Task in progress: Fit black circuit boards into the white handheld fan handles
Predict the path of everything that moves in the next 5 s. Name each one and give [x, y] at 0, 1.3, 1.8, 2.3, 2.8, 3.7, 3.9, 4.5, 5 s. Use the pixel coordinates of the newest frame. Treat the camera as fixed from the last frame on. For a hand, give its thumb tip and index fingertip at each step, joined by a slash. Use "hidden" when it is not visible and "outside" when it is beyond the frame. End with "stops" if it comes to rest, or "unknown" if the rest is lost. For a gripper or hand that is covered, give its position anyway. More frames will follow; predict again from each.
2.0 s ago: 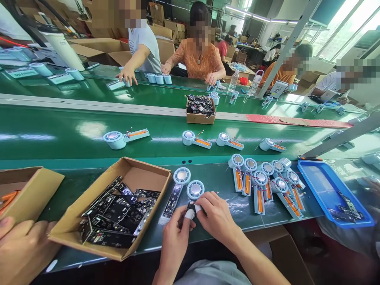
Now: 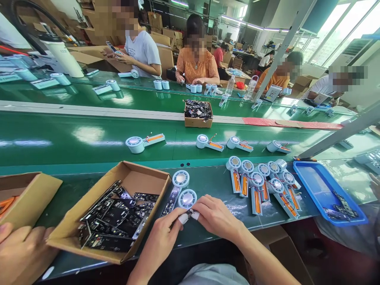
black circuit board: [185, 215] [183, 216] [181, 216] [181, 216] [184, 218] [175, 224] [184, 218] [175, 223] [177, 222]
left hand: [185, 216]/[192, 213] [184, 219]/[187, 214] [183, 216]/[190, 214] [182, 218]/[186, 209] [182, 223]/[189, 212] [180, 221]/[188, 211] [181, 222]/[191, 211] [180, 221]/[188, 213] [177, 227]/[191, 210]
right hand: [195, 214]/[191, 213] [198, 203]/[192, 205] [192, 213]/[186, 213] [195, 207]/[188, 209] [195, 208]/[191, 214] [194, 208]/[190, 212] [195, 209]/[193, 216] [197, 209]/[189, 210] [204, 211]/[194, 211]

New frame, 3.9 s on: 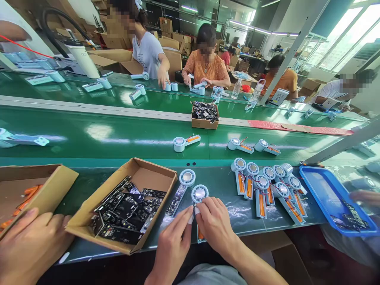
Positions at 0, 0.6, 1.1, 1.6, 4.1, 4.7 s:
pale blue fan with orange battery: [200, 198] [200, 198] [200, 198] [200, 198] [198, 202] [196, 208]
black circuit board: [190, 215] [182, 220] [183, 219] [185, 218] [216, 221] [207, 216]
left hand: [187, 219]/[197, 209] [186, 218]/[194, 211] [183, 224]/[196, 209] [183, 223]/[191, 208] [203, 216]/[199, 200] [197, 211]/[193, 205]
right hand: [200, 207]/[198, 214] [202, 208]/[195, 208] [209, 210]/[199, 209] [200, 209]/[193, 206] [207, 219]/[208, 211] [215, 215]/[213, 223]

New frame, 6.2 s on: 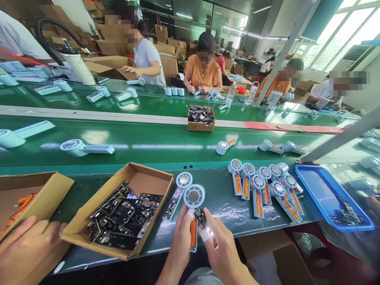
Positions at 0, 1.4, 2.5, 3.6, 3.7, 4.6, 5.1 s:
pale blue fan with orange battery: [194, 206] [212, 186] [202, 189] [216, 137] [218, 141] stops
black circuit board: [205, 224] [215, 195] [208, 199] [219, 143] [220, 147] stops
pale blue fan with fitted black board: [180, 190] [181, 189] [181, 190] [204, 140] [207, 142] stops
pale blue fan with orange battery: [225, 146] [225, 146] [225, 146] [225, 146] [225, 146] [203, 190] [209, 190]
left hand: [192, 209]/[195, 202] [183, 206]/[180, 194] [184, 203]/[184, 194] [185, 194]/[191, 190] [186, 193]/[192, 190] [199, 196]/[200, 186] [140, 201]/[150, 195]
right hand: [206, 231]/[203, 210] [216, 202]/[215, 182] [217, 201]/[206, 192] [209, 151]/[214, 141] [227, 148]/[231, 142] [209, 195]/[209, 189] [218, 193]/[224, 191]

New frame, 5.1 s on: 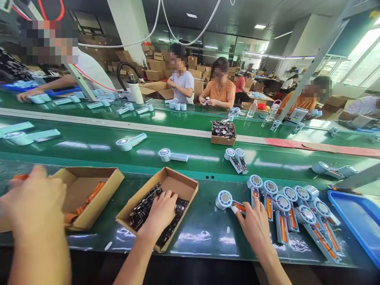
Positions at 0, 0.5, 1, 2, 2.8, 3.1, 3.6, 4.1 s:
pale blue fan with orange battery: [230, 203] [236, 208] [237, 208] [230, 212] stops
black circuit board: hidden [171, 198] [183, 207] [206, 223] [214, 228] [217, 227] [217, 228] [211, 225]
left hand: [168, 203]/[176, 200] [178, 200]/[175, 194] unknown
right hand: [237, 209]/[243, 208] [241, 228]/[234, 224] [239, 215]/[235, 220] [225, 226]/[216, 223] [227, 228]/[220, 228] [224, 228]/[221, 229] [226, 224]/[217, 224] [240, 242]/[227, 229]

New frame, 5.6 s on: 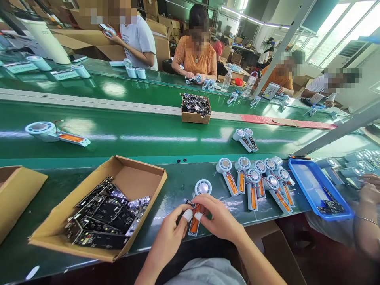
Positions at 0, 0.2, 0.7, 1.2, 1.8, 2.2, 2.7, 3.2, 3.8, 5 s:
black circuit board: [186, 211] [185, 212] [184, 212] [185, 210] [185, 211] [182, 215] [188, 214] [180, 217] [183, 215] [189, 211]
left hand: [193, 210]/[195, 211] [193, 209]/[195, 212] [190, 212]/[193, 215] [189, 210]/[190, 219] [189, 211]/[189, 205] [187, 214]/[191, 206] [187, 213]/[195, 205] [188, 214]/[196, 209] [184, 213]/[192, 205] [183, 219]/[192, 208]
right hand: [200, 214]/[190, 204] [197, 211]/[187, 207] [197, 213]/[191, 215] [196, 208]/[190, 212] [198, 205]/[191, 208] [198, 205]/[191, 208] [199, 204]/[195, 210] [198, 206]/[191, 206] [204, 201]/[199, 205] [203, 206]/[193, 202]

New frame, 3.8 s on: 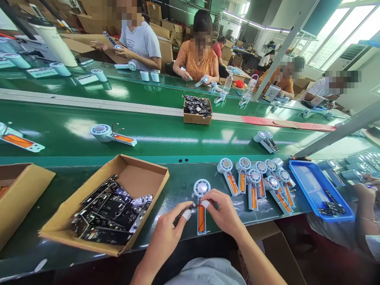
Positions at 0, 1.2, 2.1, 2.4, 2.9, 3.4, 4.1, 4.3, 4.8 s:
pale blue fan with orange battery: [202, 199] [202, 199] [202, 199] [202, 199] [202, 199] [202, 199] [199, 200] [198, 201] [193, 198]
black circuit board: [184, 214] [191, 210] [189, 208] [188, 212] [187, 211] [192, 210] [214, 226] [219, 220] [209, 214]
right hand: [205, 200]/[200, 204] [204, 205]/[194, 200] [202, 203]/[194, 205] [203, 204]/[195, 204] [200, 202]/[195, 201] [198, 205]/[195, 202] [201, 219]/[199, 220] [207, 208]/[206, 205] [204, 216]/[206, 218]

